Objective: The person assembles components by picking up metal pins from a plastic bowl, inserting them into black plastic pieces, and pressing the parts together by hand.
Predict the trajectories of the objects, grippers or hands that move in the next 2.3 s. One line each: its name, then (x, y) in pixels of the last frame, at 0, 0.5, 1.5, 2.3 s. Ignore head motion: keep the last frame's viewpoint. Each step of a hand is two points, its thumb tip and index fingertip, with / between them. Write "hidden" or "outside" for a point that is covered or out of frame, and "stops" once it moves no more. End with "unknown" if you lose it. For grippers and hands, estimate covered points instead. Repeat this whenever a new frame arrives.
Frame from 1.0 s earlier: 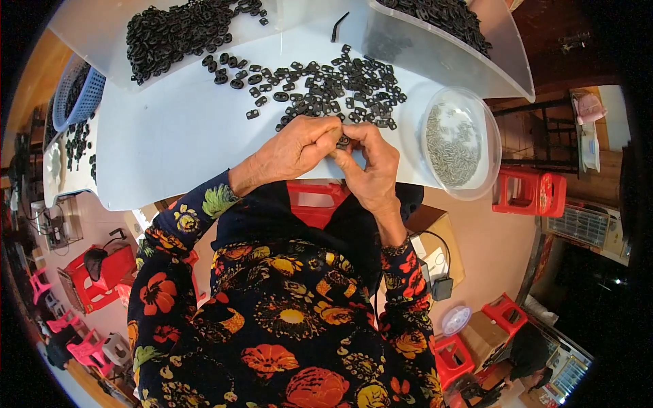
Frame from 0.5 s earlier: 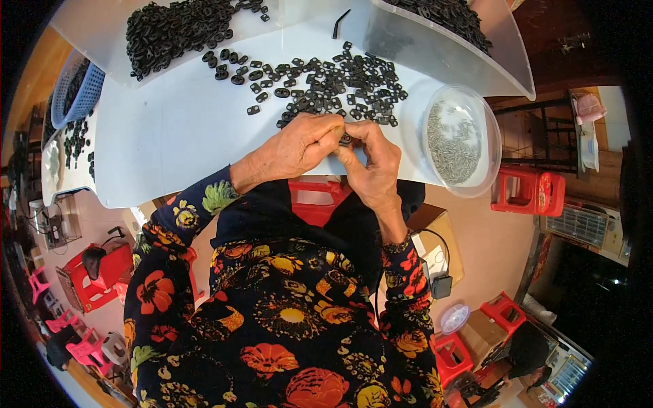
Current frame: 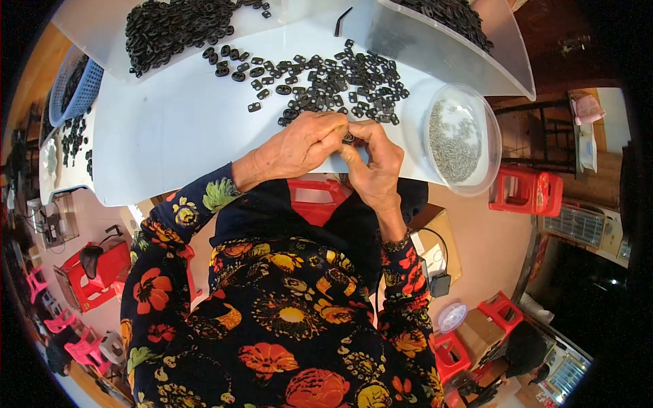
left hand: (342, 134)/(332, 136) (341, 127)/(331, 136) (339, 123)/(330, 129) outside
right hand: (336, 143)/(349, 128) (334, 143)/(348, 127) (334, 143)/(345, 125) (348, 134)/(345, 124)

